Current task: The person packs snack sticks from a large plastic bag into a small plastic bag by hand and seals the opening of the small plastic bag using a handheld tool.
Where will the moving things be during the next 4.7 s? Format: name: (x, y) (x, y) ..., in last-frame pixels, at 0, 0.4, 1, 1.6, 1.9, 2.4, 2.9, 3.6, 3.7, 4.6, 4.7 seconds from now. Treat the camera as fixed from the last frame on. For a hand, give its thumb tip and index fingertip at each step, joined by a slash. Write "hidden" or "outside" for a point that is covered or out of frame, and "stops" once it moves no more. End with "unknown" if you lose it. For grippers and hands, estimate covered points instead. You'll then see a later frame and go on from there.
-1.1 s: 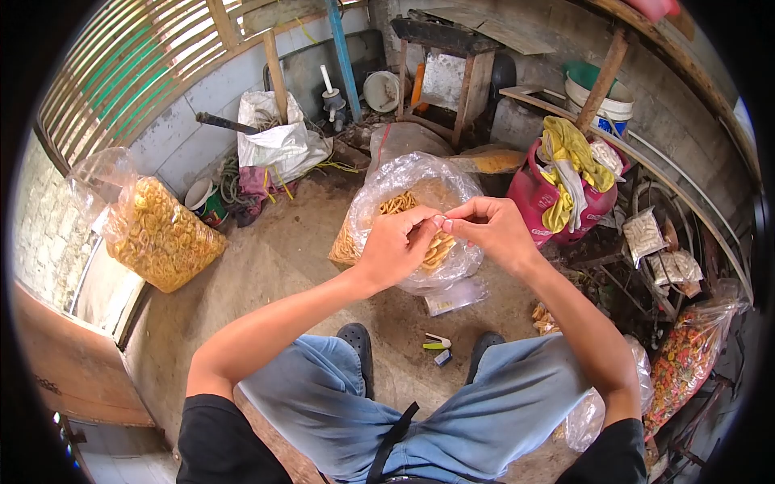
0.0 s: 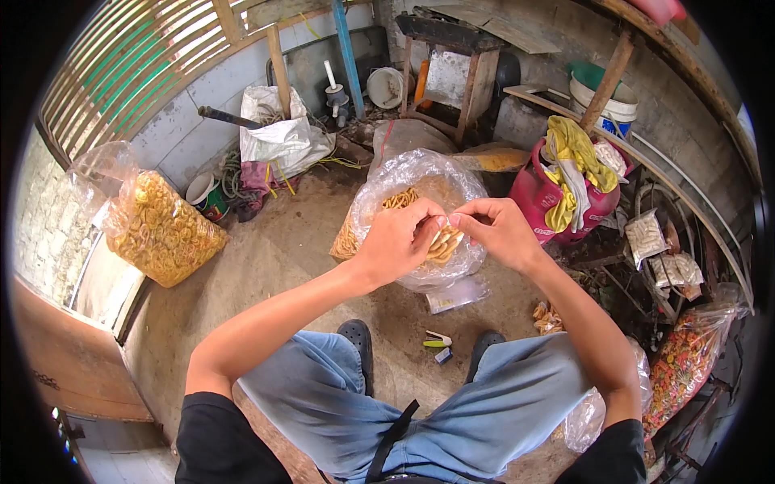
small clear bag of snack sticks: (442, 242) (442, 241) (440, 247) (435, 236) (425, 235) (406, 235) (418, 240) (424, 253) (427, 256) (432, 270) (431, 271)
lime-green and white stapler: (437, 340) (437, 340) (437, 340) (437, 340) (437, 340) (437, 340) (432, 335) (449, 247) (451, 257) (459, 278) (458, 277)
left hand: (438, 222)/(437, 219) (439, 218)/(440, 213) (442, 227)/(439, 223) (437, 216)/(437, 219) (426, 217)/(423, 222) (404, 218)/(404, 222) (418, 228)/(418, 229) (430, 246)/(430, 243) (432, 249)/(434, 245) (439, 265)/(437, 260) (441, 264)/(438, 259)
right hand: (454, 220)/(452, 222) (454, 219)/(456, 217) (453, 227)/(456, 226) (450, 218)/(452, 218) (464, 224)/(462, 235) (442, 351)/(443, 326) (438, 348)/(442, 333) (456, 257)/(457, 243) (455, 269)/(457, 246) (456, 288)/(459, 259) (455, 288)/(459, 259)

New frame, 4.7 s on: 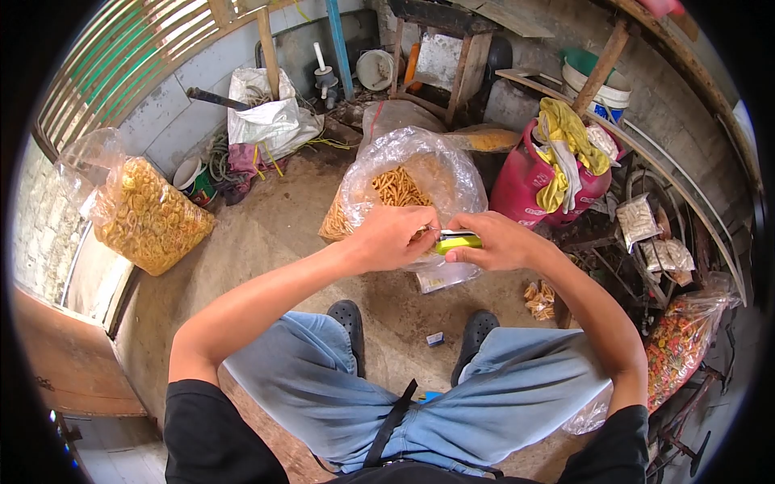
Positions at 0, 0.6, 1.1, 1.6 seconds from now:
small clear bag of snack sticks: (425, 243) (424, 236) (427, 219) (437, 210)
lime-green and white stapler: (458, 241) (458, 233) (471, 208) (465, 212)
left hand: (435, 237)/(431, 232) (427, 232)/(427, 228) (430, 205)/(426, 206) (429, 188)/(433, 187)
right hand: (450, 261)/(452, 232) (444, 251)/(449, 231) (445, 216)/(444, 214) (437, 225)/(443, 218)

